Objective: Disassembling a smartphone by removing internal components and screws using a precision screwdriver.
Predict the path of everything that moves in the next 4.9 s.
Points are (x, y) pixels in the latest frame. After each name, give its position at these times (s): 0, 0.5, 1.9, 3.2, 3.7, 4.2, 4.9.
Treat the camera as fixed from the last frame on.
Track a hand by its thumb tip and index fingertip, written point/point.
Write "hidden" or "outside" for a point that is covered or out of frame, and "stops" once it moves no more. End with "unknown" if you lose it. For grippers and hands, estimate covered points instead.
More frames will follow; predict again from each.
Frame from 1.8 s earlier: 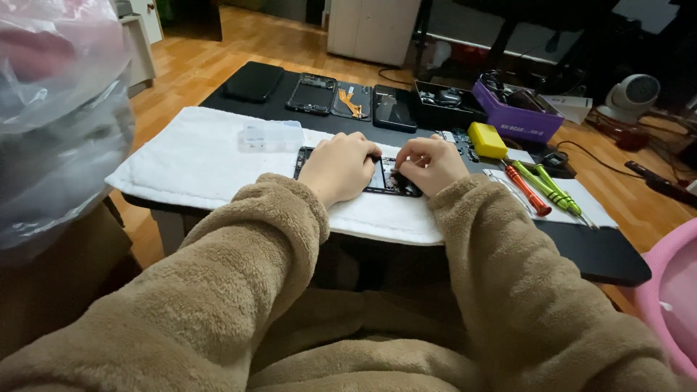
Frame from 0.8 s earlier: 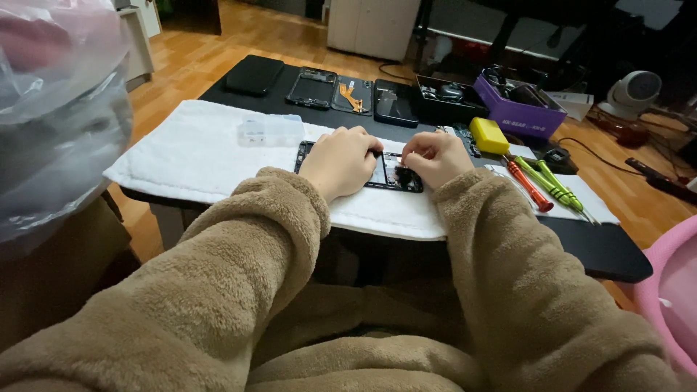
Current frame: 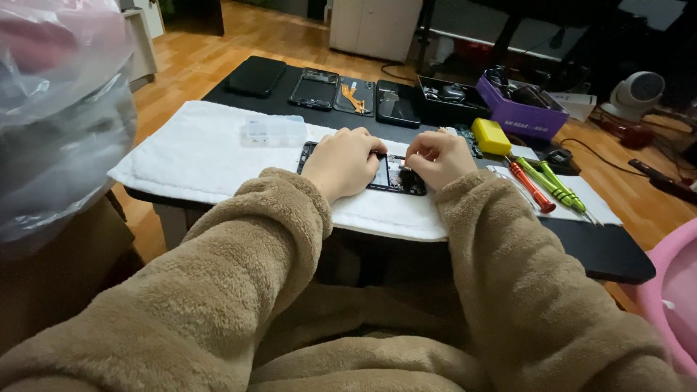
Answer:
thin curved metal pry tool: (419, 158) (420, 155) (439, 136) (448, 147) (438, 147) (447, 166) hidden
left hand: (375, 153)/(386, 153) (374, 154)/(385, 154) (260, 71)/(320, 73) (379, 139)/(377, 138) (404, 181)/(383, 149) stops
right hand: (411, 159)/(405, 157) (411, 159)/(406, 157) (434, 139)/(421, 132) (421, 138)/(431, 154) (422, 129)/(422, 144) (441, 173)/(426, 156) (436, 142)/(426, 145)

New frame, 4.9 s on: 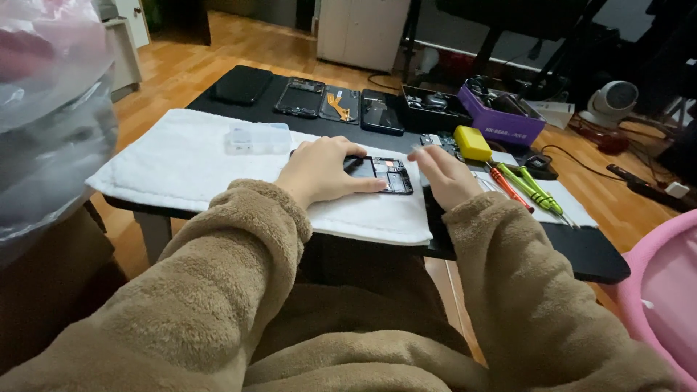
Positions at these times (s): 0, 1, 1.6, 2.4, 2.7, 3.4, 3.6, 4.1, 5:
clear plastic screw box: (258, 138) (258, 138) (258, 138) (347, 133) (342, 120) (368, 129) stops
red precision screwdriver: (507, 187) (507, 187) (507, 187) (507, 187) (507, 187) (479, 164) (496, 175) (531, 102) (444, 146)
left hand: (389, 186)/(365, 155) (388, 187)/(365, 157) (326, 114)/(318, 100) (350, 149)/(349, 121) (336, 134)/(343, 119) (333, 120)/(338, 114) (327, 139)/(330, 135) (339, 148)/(334, 149) (317, 105)/(334, 141)
right hand: (417, 149)/(408, 151) (435, 175)/(426, 175) (422, 170)/(421, 163) (381, 158)/(377, 156) (370, 149)/(364, 148) (470, 161)/(470, 152) (490, 175)/(488, 156) (549, 85)/(521, 83) (443, 161)/(442, 140)

